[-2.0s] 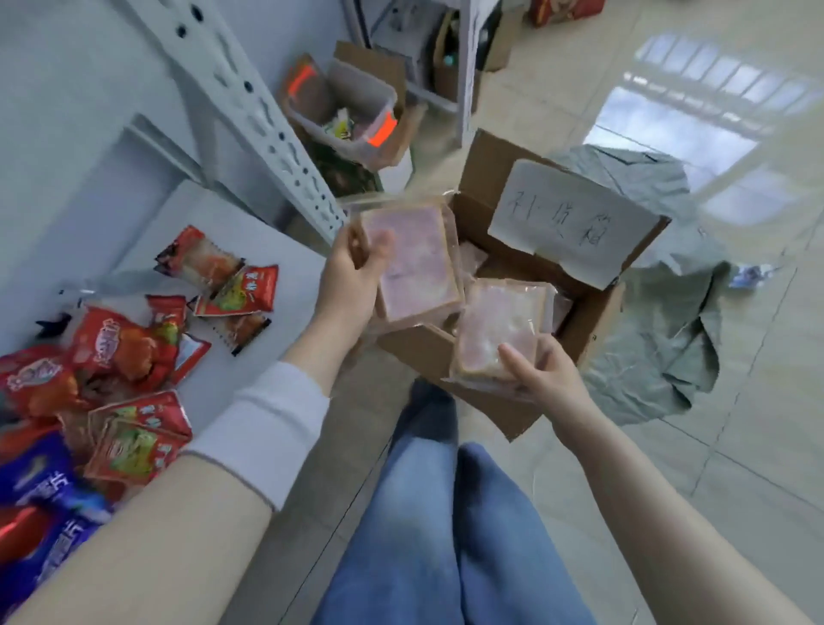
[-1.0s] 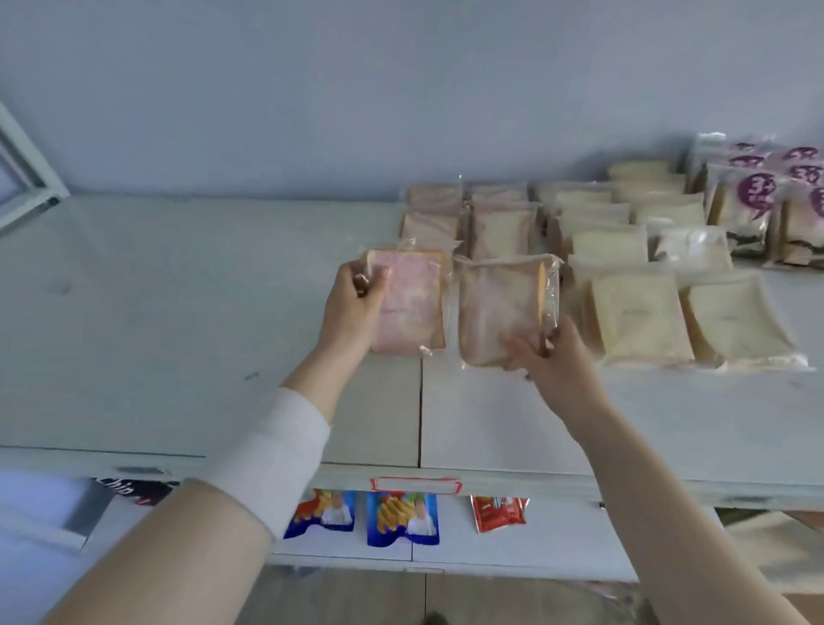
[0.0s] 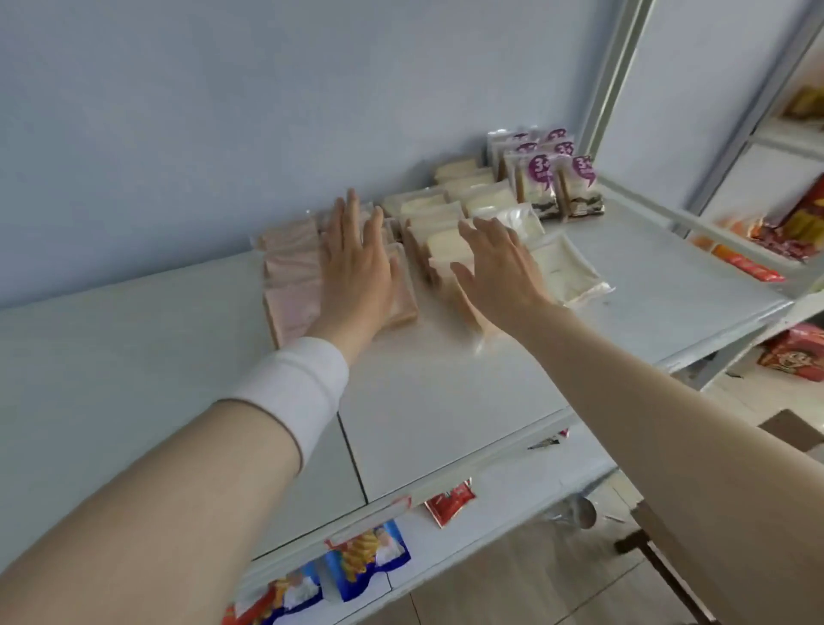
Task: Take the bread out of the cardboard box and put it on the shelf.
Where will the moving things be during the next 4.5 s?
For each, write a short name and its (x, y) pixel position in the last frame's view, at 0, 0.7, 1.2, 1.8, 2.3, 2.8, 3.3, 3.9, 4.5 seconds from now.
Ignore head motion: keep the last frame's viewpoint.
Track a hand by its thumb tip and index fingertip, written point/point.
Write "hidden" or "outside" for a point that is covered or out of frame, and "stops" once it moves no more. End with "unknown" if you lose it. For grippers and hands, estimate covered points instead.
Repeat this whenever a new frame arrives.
wrapped purple swirl bread: hidden (809, 590) (809, 590) (800, 597) (797, 600) (779, 535) outside (389, 384) (325, 328)
wrapped purple swirl bread: hidden (736, 558) (736, 558) (738, 575) (759, 577) outside outside (528, 383) (402, 318)
left hand: (389, 253)/(372, 208) outside outside (803, 579)/(777, 570) (804, 591)/(779, 573) (783, 529)/(760, 518) outside (324, 341)/(333, 357) (291, 307)/(262, 323)
right hand: (455, 258)/(462, 215) outside outside (719, 565)/(722, 592) (735, 567)/(737, 579) (818, 598)/(813, 613) outside (532, 396)/(521, 378) (407, 335)/(431, 296)

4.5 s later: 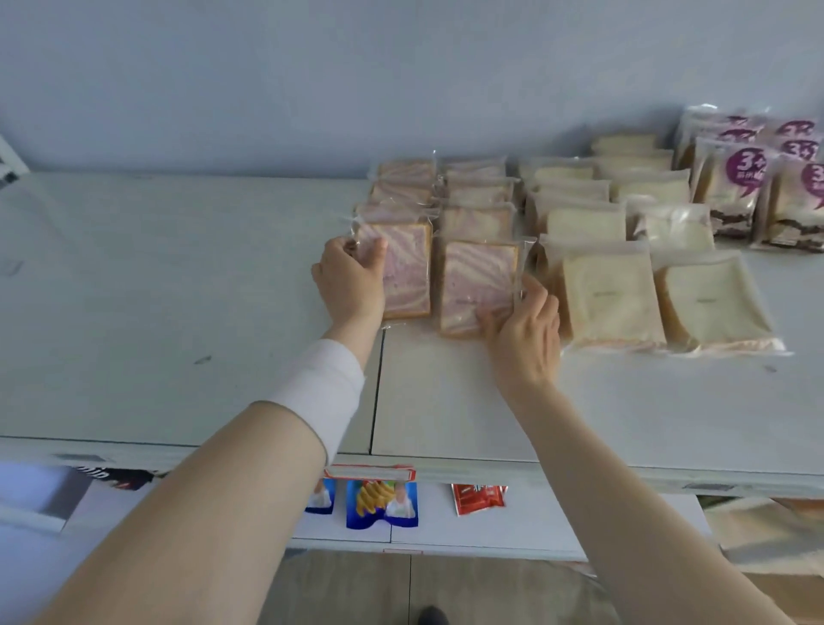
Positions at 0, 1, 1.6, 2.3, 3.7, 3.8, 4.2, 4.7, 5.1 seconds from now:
wrapped purple swirl bread: (397, 268) (394, 243) stops
wrapped purple swirl bread: (479, 286) (476, 253) stops
wrapped purple swirl bread: outside outside outside outside outside outside (652, 345) (390, 312) (392, 305)
wrapped purple swirl bread: outside outside outside outside outside outside (804, 413) (486, 335) (483, 333)
left hand: (375, 238)/(347, 245) outside outside outside outside outside (714, 326)/(698, 304) (379, 282)/(356, 264) (391, 271)/(342, 250)
right hand: (480, 308)/(526, 276) outside outside outside outside outside outside (505, 345)/(520, 330) (505, 330)/(500, 302)

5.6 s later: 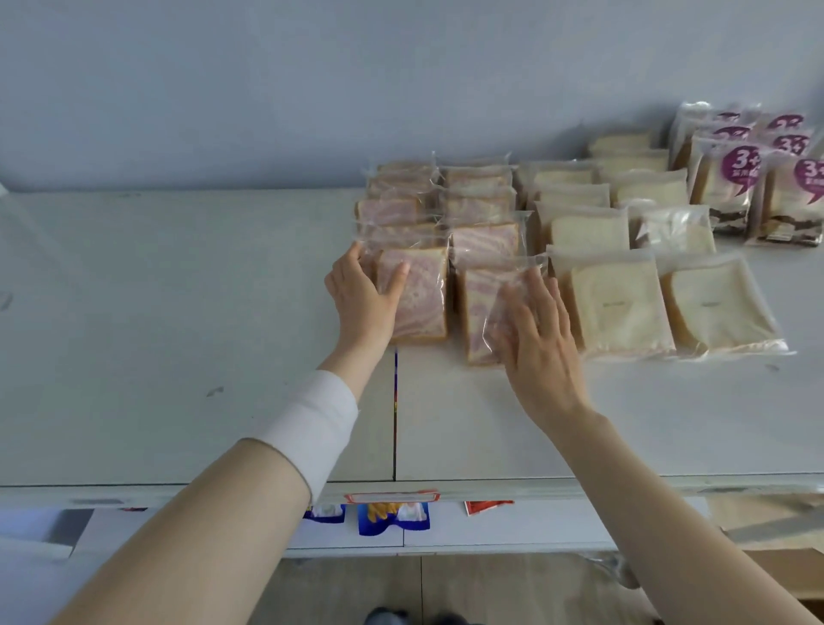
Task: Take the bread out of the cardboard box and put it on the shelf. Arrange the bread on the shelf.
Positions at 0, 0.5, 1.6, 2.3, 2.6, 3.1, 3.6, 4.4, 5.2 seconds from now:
wrapped purple swirl bread: (413, 294) (408, 295) (430, 332) stops
wrapped purple swirl bread: (496, 313) (493, 313) (523, 324) stops
wrapped purple swirl bread: (403, 171) (403, 171) (403, 171) (408, 173) (411, 176) (407, 136) (397, 129) (396, 121) (394, 122)
wrapped purple swirl bread: (399, 188) (399, 188) (399, 188) (399, 188) (399, 193) (407, 187) (399, 175) (398, 172) (390, 140)
left hand: (400, 265)/(355, 244) (397, 269)/(344, 243) (387, 145)/(388, 176) (359, 149)/(379, 177) (368, 148)/(377, 175) (363, 117)/(408, 159) (392, 167)/(390, 147) (399, 192)/(382, 134) (380, 217)/(364, 211)
right hand: (494, 324)/(505, 291) (488, 327)/(504, 285) (396, 299)/(381, 192) (388, 178)/(403, 143) (392, 190)/(398, 149) (399, 187)/(407, 141) (397, 175)/(406, 134) (414, 178)/(401, 116) (393, 248)/(396, 228)

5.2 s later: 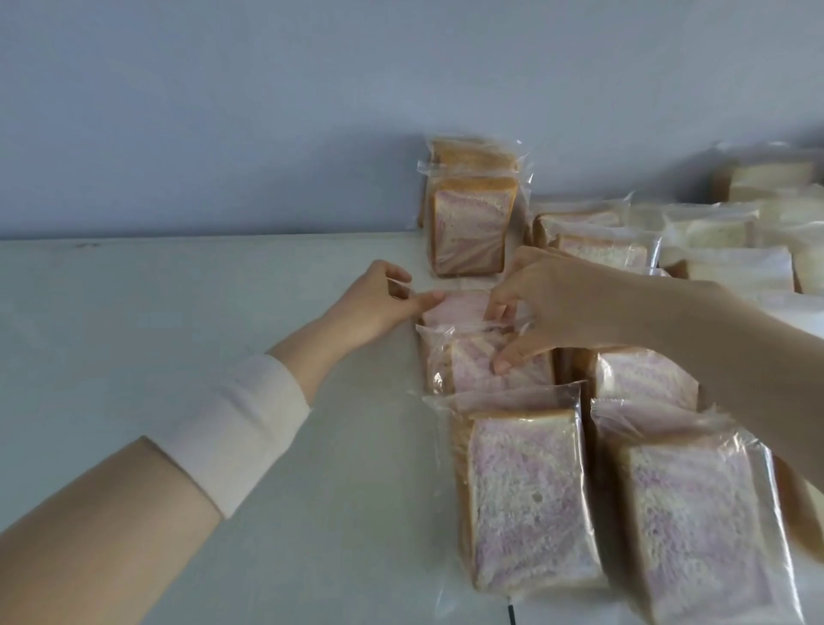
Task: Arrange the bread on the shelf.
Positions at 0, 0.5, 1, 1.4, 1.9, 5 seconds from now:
wrapped purple swirl bread: (457, 309) (471, 220) (474, 226) (474, 222) (472, 230) hidden
wrapped purple swirl bread: (489, 361) (483, 293) (479, 286) (481, 284) (473, 246) (499, 262)
wrapped purple swirl bread: (640, 378) (640, 378) (640, 378) (640, 378) (640, 378) (626, 294)
wrapped purple swirl bread: (528, 496) (528, 496) (528, 496) (503, 468) (463, 310) (478, 341)
wrapped purple swirl bread: (695, 528) (695, 528) (695, 528) (695, 528) (695, 528) (607, 401)
wrapped purple swirl bread: (577, 216) (577, 216) (577, 216) (577, 216) (577, 216) (594, 196)
left hand: (441, 291)/(412, 275) (453, 212)/(444, 188) (472, 270)/(438, 185) (473, 267)/(441, 196) (478, 238)/(437, 198) (649, 185)/(576, 186)
right hand: (482, 367)/(474, 319) (481, 268)/(494, 221) (483, 277)/(493, 184) (494, 523)/(471, 382) (479, 320)/(484, 220) (641, 442)/(639, 318)

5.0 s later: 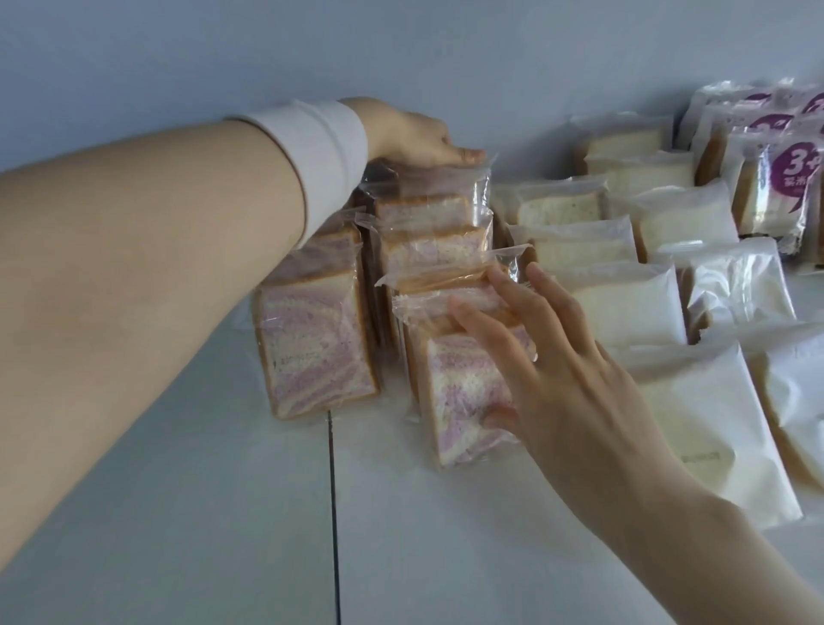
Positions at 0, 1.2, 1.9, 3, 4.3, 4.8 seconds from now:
wrapped purple swirl bread: hidden (294, 218) (294, 218) (278, 212) (278, 186) (292, 191)
wrapped purple swirl bread: (434, 245) (424, 225) (437, 206) (423, 195) (421, 183) (420, 187)
wrapped purple swirl bread: (315, 255) (315, 255) (315, 255) (292, 241) (293, 218) (302, 220)
wrapped purple swirl bread: (448, 283) (442, 260) (440, 255) (427, 240) (435, 218) (433, 224)
wrapped purple swirl bread: (315, 343) (315, 343) (315, 343) (312, 317) (326, 293) (321, 306)
wrapped purple swirl bread: (474, 393) (465, 351) (451, 334) (437, 317) (441, 295) (434, 303)
wrapped purple swirl bread: (438, 180) (417, 133) stops
wrapped purple swirl bread: (425, 211) (437, 180) (409, 157) stops
left hand: (493, 165)/(439, 172) (425, 214)/(413, 179) (308, 173)/(241, 80) (335, 307)/(262, 248) (341, 281)/(243, 223) (333, 280)/(266, 221)
right hand: (497, 434)/(472, 307) (495, 388)/(484, 259) (464, 358)/(467, 229) (422, 341)/(455, 261) (414, 335)/(484, 267) (409, 326)/(452, 250)

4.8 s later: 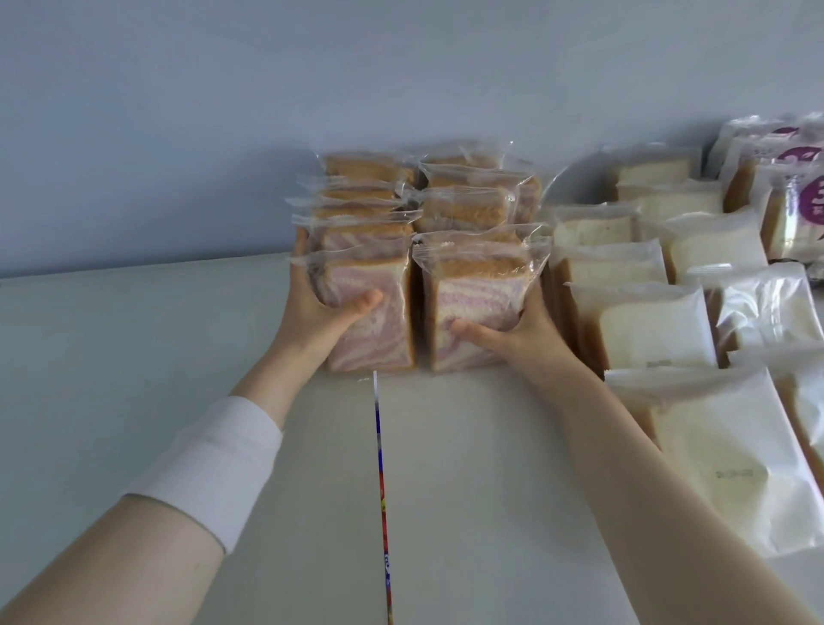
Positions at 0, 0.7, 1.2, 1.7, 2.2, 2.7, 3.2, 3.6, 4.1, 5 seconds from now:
wrapped purple swirl bread: (368, 313) (364, 322) (374, 325) (373, 328) (372, 322) (365, 305) (389, 321) (389, 321) (389, 321) hidden
wrapped white bread: (727, 461) (727, 461) (717, 457) (712, 473) (744, 519) (775, 515) stops
wrapped white bread: (653, 332) (653, 332) (653, 332) (653, 338) (645, 379) stops
wrapped white bread: (612, 267) (612, 267) (612, 267) (612, 267) (611, 286) (606, 285) (606, 285) (606, 285) (606, 285) (619, 295)
left hand: (390, 289)/(324, 236) (378, 284)/(314, 232) (389, 284)/(327, 236) (364, 282)/(294, 232) (388, 302)/(319, 247) (380, 294)/(279, 258) (563, 248)/(552, 199) (653, 237)/(607, 218) (551, 211)/(525, 225) (567, 190)/(525, 207)
right hand: (452, 334)/(491, 266) (568, 196)/(516, 205) (556, 210)/(484, 217) (587, 215)/(512, 215) (454, 309)/(519, 269) (453, 306)/(555, 312) (640, 298)/(627, 260) (747, 297)/(723, 248) (639, 297)/(609, 188) (626, 295)/(603, 207)

